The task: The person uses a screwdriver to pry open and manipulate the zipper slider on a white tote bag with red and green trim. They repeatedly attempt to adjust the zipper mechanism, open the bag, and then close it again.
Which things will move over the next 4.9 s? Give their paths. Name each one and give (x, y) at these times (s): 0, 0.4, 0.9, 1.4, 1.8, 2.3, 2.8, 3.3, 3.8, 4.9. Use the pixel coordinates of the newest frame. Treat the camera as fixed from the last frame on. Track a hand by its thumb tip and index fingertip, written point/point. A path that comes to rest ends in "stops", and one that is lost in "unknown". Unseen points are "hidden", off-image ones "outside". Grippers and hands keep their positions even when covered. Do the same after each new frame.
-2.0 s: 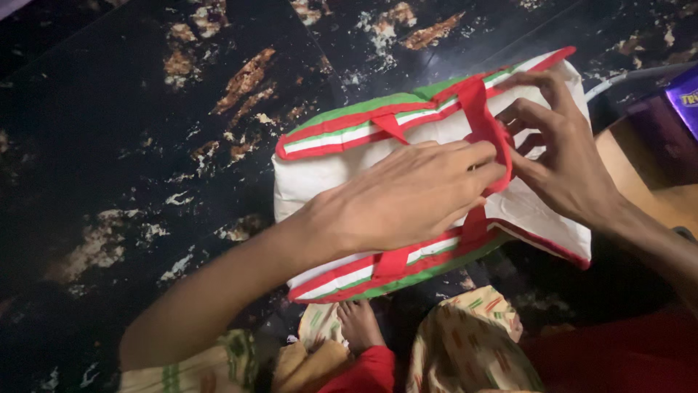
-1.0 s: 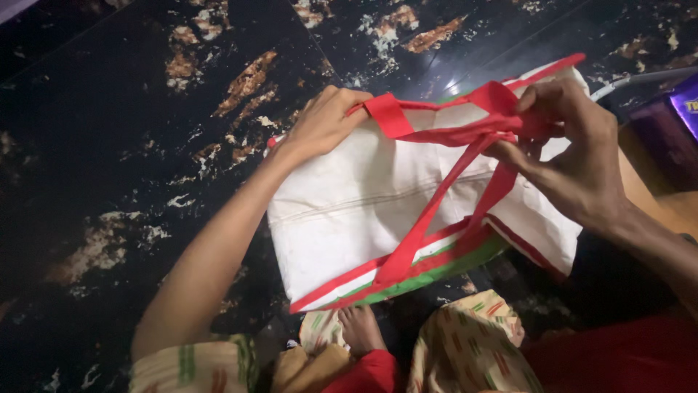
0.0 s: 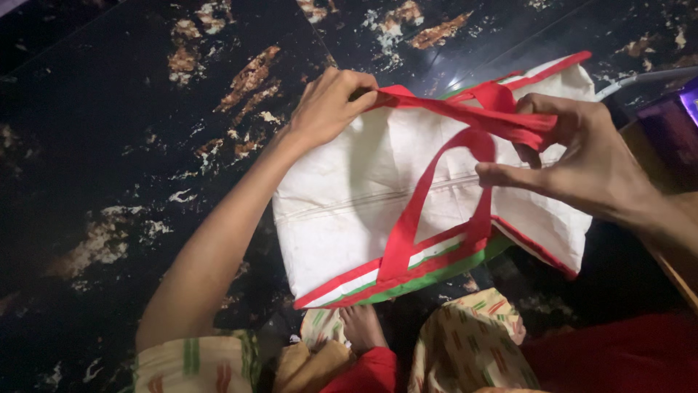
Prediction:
left hand: (375, 94)/(375, 90) (382, 101)/(378, 99) (439, 199)/(434, 182) (438, 182)/(456, 154) (423, 161)/(443, 151) (406, 158)/(433, 135) (403, 167)/(424, 130) (409, 146)/(427, 131) (402, 137)/(421, 136) (403, 147)/(382, 148)
right hand: (492, 179)/(511, 144) (527, 125)/(535, 132) (552, 130)/(554, 144) (543, 146)/(541, 146) (538, 161)/(535, 161) (478, 226)/(464, 178) (461, 247)/(423, 216) (459, 180)/(449, 159) (467, 157)/(457, 148) (519, 130)/(512, 110)

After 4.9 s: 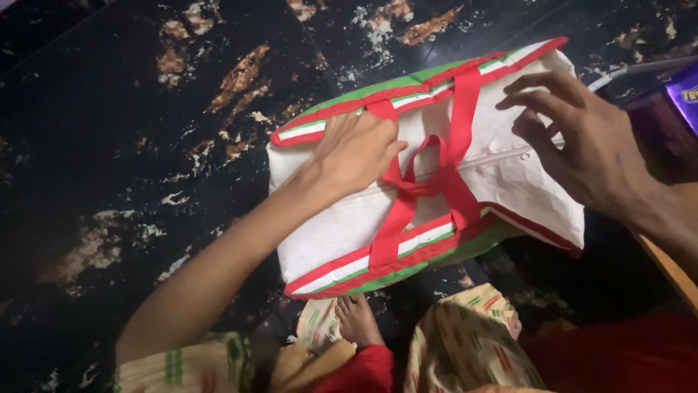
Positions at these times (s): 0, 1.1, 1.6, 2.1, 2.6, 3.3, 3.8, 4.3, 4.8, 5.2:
white tote bag with red and green trim: (423, 172) (432, 172) (437, 181) (431, 179) (428, 179) (426, 176) (418, 178) (416, 182) stops
left hand: (401, 145)/(381, 146) (422, 82)/(421, 88) (423, 103)/(419, 92) (449, 133)/(456, 130) (456, 155)/(459, 150) (492, 158)/(505, 147) (488, 159)/(500, 148) (486, 183)/(492, 163) (490, 178)/(493, 167) (492, 178)/(496, 166)
right hand: (518, 128)/(511, 108) (457, 220)/(454, 214) (450, 244)/(418, 238) (542, 132)/(545, 131) (524, 165)/(561, 163) (533, 164)/(543, 156) (541, 174)/(519, 149) (556, 165)/(540, 149) (539, 178)/(529, 166) (536, 164)/(544, 157)

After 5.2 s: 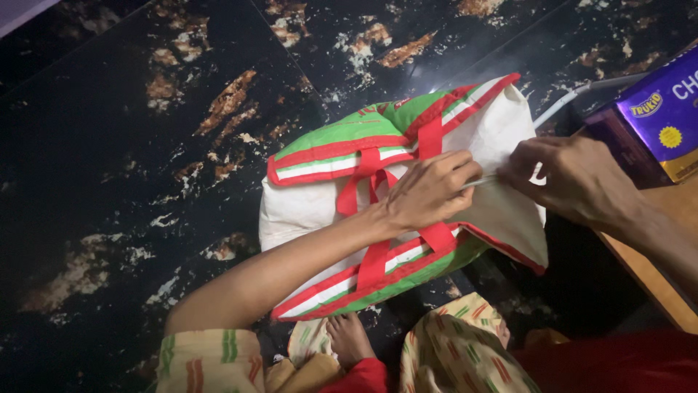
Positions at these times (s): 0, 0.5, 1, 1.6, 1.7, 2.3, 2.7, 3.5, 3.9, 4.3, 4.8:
left hand: (470, 190)/(474, 178) (470, 187)/(473, 175) (501, 182)/(504, 163) (483, 193)/(483, 174) (472, 192)/(472, 177) (468, 187)/(470, 174) (464, 189)/(485, 165) (462, 189)/(484, 167) (460, 195)/(479, 170) (459, 193)/(475, 170) (460, 191)/(469, 177)
right hand: (510, 175)/(517, 168) (516, 173)/(517, 163) (525, 172)/(534, 171) (529, 176)/(536, 172) (533, 173)/(534, 164) (514, 170)/(512, 165) (509, 168)/(506, 165) (503, 180)/(500, 173) (478, 189)/(482, 188) (488, 186)/(496, 187) (496, 184)/(515, 186)

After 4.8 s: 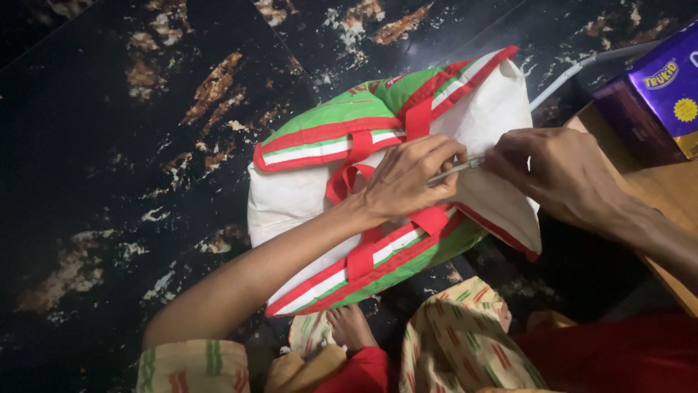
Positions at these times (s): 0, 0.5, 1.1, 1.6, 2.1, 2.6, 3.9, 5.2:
left hand: (451, 172)/(460, 157) (455, 172)/(460, 159) (446, 184)/(445, 173) (421, 191)/(415, 177) (411, 185)/(411, 178) (408, 179)/(408, 172) (470, 168)/(468, 155) (465, 174)/(464, 162)
right hand: (489, 163)/(508, 165) (480, 176)/(493, 169) (489, 181)/(499, 172) (498, 177)/(497, 166) (502, 170)/(507, 157) (506, 158)/(522, 157) (506, 153)/(513, 149) (515, 153)/(518, 148)

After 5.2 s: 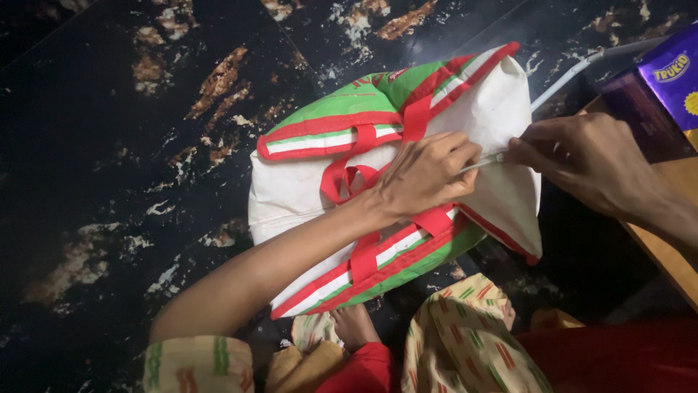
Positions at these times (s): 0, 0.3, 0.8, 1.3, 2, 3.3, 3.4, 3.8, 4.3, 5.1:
left hand: (471, 171)/(470, 159) (469, 172)/(469, 161) (480, 175)/(478, 155) (478, 169)/(479, 158) (475, 173)/(473, 163) (465, 171)/(465, 162) (465, 173)/(464, 164) (459, 178)/(458, 167) (454, 179)/(455, 166) (479, 173)/(475, 163)
right hand: (521, 151)/(523, 146) (523, 150)/(529, 144) (521, 153)/(519, 149) (516, 155)/(526, 149) (528, 153)/(536, 147) (518, 154)/(520, 139) (522, 154)/(523, 142) (530, 150)/(532, 145) (535, 159)/(533, 154) (525, 156)/(523, 149)

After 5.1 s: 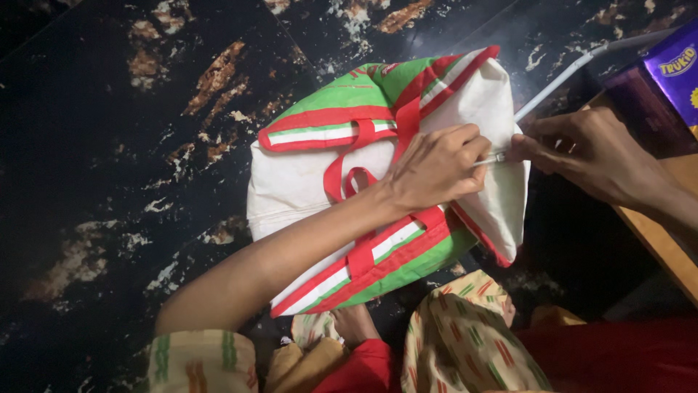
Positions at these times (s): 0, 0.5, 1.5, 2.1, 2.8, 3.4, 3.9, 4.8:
white tote bag with red and green trim: (386, 180) (382, 182) (381, 186) (381, 185) (382, 188) (401, 188) (422, 199) (417, 196)
left hand: (480, 167)/(476, 157) (464, 174)/(460, 165) (453, 181)/(446, 171) (456, 181)/(451, 171) (456, 185)/(451, 175) (424, 263)/(417, 257) (451, 323)/(437, 322) (457, 144)/(451, 115)
right hand: (527, 150)/(525, 143) (531, 152)/(532, 146) (501, 182)/(499, 169) (495, 178)/(497, 167) (513, 179)/(519, 164) (549, 142)/(552, 140) (578, 141)/(582, 145) (581, 145)/(583, 146)

